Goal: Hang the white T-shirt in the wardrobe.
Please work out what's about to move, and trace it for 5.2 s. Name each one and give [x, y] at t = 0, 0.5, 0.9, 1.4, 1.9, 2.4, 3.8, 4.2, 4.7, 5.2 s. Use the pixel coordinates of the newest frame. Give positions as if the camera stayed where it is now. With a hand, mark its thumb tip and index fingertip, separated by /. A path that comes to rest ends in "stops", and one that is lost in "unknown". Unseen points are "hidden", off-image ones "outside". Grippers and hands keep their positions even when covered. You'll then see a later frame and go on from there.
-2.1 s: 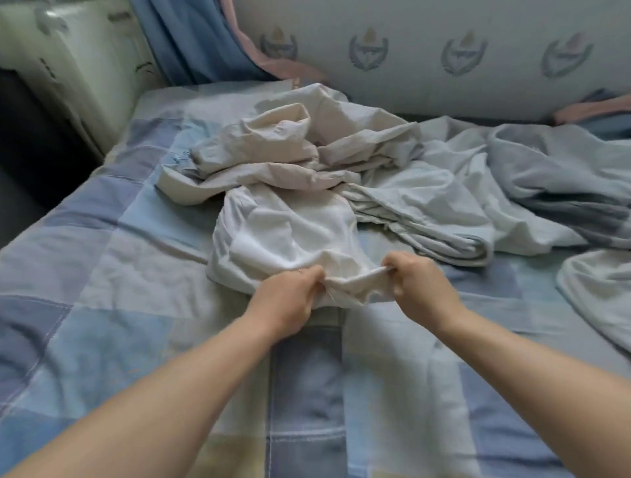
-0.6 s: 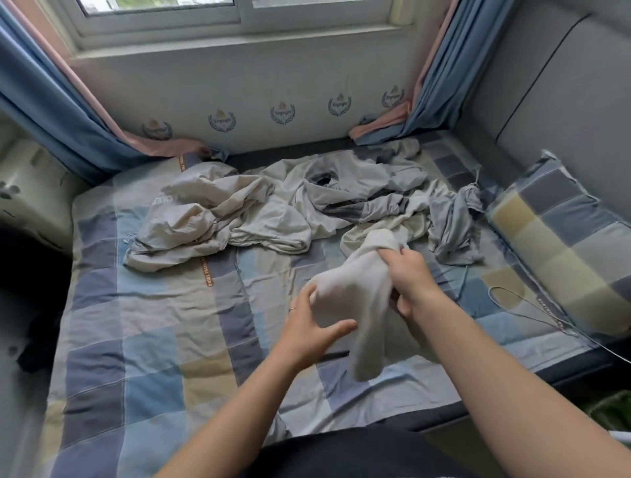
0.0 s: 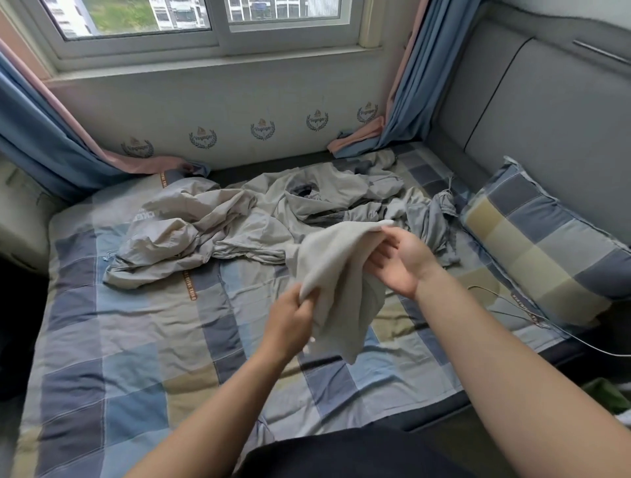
white T-shirt with red lettering: [337, 286] [316, 366] [330, 357] [381, 340] [338, 313] [327, 322] [353, 308] [328, 330] [317, 353] [373, 310]
left hand: [315, 291]/[318, 299] [299, 264]/[303, 281] [274, 257]/[264, 280] [339, 294]/[329, 292] [294, 284]/[288, 264] [294, 275]/[300, 284] [362, 372]/[334, 345] [293, 303]/[304, 304] [298, 289]/[305, 299] [385, 368]/[363, 300]
right hand: [377, 229]/[371, 233] [345, 334]/[358, 350] [362, 287]/[371, 310] [369, 251]/[385, 268] [376, 225]/[370, 226] [365, 222]/[356, 226] [392, 208]/[379, 206] [353, 282]/[352, 265] [341, 301]/[329, 299] [376, 238]/[352, 245]

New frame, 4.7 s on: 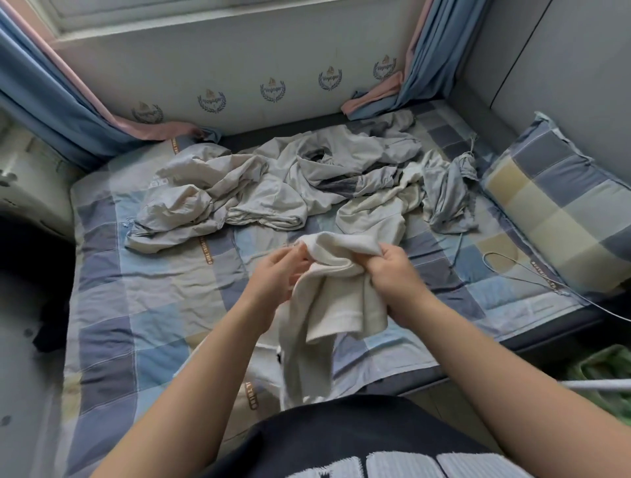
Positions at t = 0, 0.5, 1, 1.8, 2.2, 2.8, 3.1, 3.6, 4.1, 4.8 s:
white T-shirt with red lettering: [325, 306] [382, 265] [352, 285] [321, 319] [343, 334] outside outside hidden hidden hidden
left hand: [307, 245]/[314, 256] [392, 319]/[372, 256] [317, 267]/[325, 281] [253, 248]/[240, 258] [326, 308]/[311, 307] outside unknown
right hand: [350, 257]/[337, 254] [386, 191]/[361, 199] [407, 186]/[382, 188] [368, 265]/[356, 267] [369, 286]/[361, 300] outside unknown

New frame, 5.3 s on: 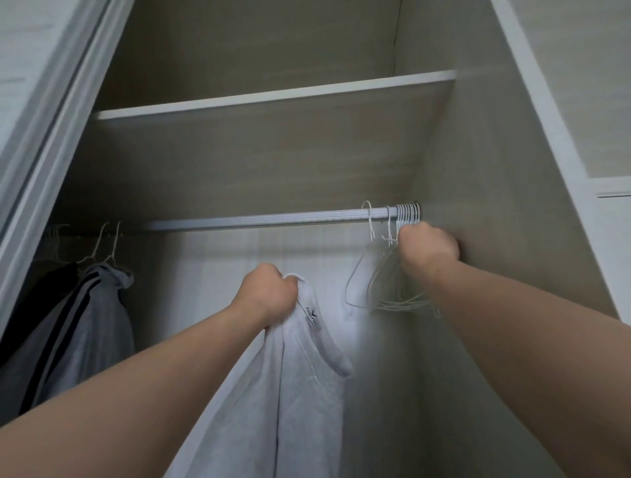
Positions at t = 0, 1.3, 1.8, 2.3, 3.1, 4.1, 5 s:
left hand: [282, 279]/[277, 294] [492, 316]/[525, 440] unknown

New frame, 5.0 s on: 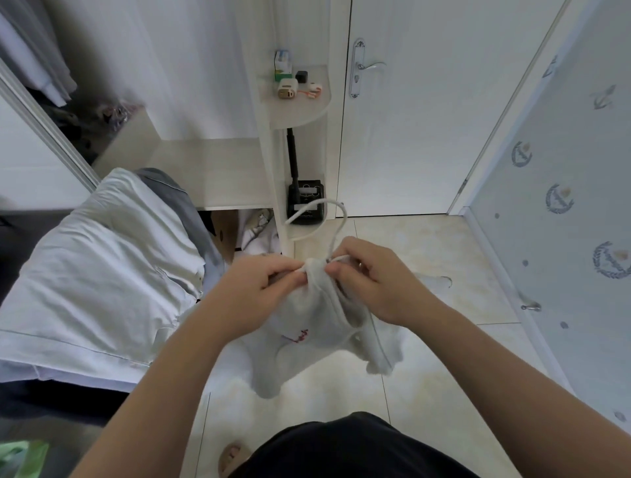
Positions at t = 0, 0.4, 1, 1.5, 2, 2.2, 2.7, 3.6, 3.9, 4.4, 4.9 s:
white T-shirt with red lettering: [311, 330] [342, 323] [327, 323] [327, 322] [321, 322] [311, 322] [315, 297] [232, 105] outside outside outside
white wire hanger: [335, 281] [388, 275] [381, 272] [370, 275] [326, 249] [311, 241] [297, 220] outside outside outside outside
left hand: [306, 274]/[313, 281] [250, 259]/[263, 259] [238, 268]/[247, 263] [231, 256]/[234, 242] [243, 244]/[246, 244] [224, 243]/[232, 236] [215, 234]/[224, 223] outside outside outside outside
right hand: [325, 267]/[341, 273] [381, 248]/[381, 266] [372, 248]/[373, 264] [359, 254]/[360, 266] [383, 289]/[376, 260] [423, 292]/[431, 298] [400, 250]/[414, 211] outside outside outside outside

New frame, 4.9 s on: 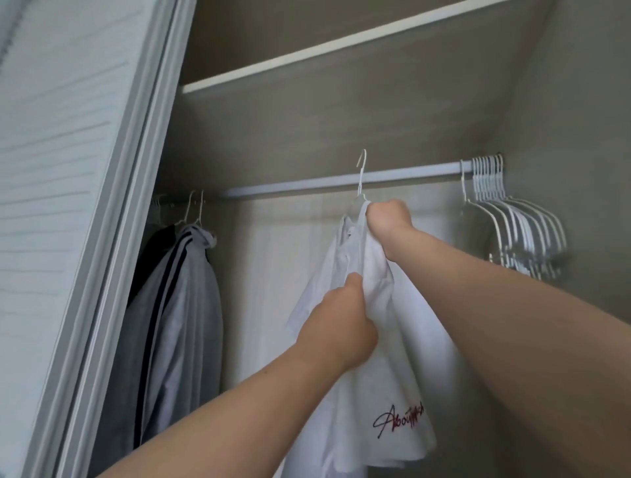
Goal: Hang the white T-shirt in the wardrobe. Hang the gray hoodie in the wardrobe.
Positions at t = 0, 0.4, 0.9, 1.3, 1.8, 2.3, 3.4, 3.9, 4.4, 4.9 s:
white T-shirt with red lettering: [365, 370] [348, 357] [315, 371] [273, 369] [198, 350] [193, 347] hidden hidden hidden hidden
white wire hanger: [362, 217] [356, 227] [343, 229] [290, 237] [223, 241] [211, 243] hidden hidden hidden hidden
left hand: [357, 316]/[357, 306] [316, 307]/[321, 301] [263, 328]/[273, 320] [217, 322]/[217, 323] [162, 323]/[169, 319] [160, 317]/[168, 311] unknown
right hand: [370, 210]/[370, 213] [363, 224]/[361, 223] [332, 241]/[336, 246] [290, 249]/[289, 251] [220, 248]/[220, 256] [201, 242]/[211, 237] unknown

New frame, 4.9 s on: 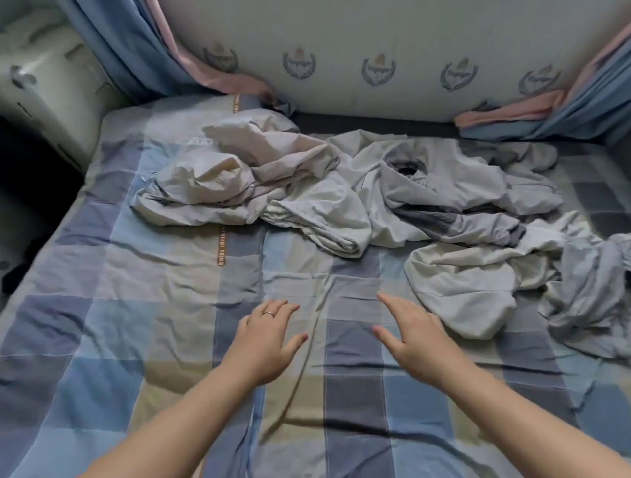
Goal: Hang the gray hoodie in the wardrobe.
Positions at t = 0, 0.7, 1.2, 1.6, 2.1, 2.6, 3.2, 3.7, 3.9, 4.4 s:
light gray hoodie: [335, 202] [345, 203] [339, 221] [344, 285] [343, 358] [349, 347] [355, 312] [354, 393] [369, 454] hidden
left hand: [304, 330]/[297, 301] [329, 243]/[332, 224] [331, 263]/[333, 261] [341, 371]/[342, 371] outside [343, 319]/[339, 295] [344, 260]/[348, 252] [330, 339]/[328, 335] [329, 391]/[326, 395] unknown
right hand: [375, 324]/[378, 289] [345, 246]/[347, 232] [360, 274]/[356, 273] [378, 383]/[372, 375] outside [368, 317]/[376, 295] [379, 263]/[386, 264] [404, 330]/[409, 331] [448, 401]/[457, 404] unknown

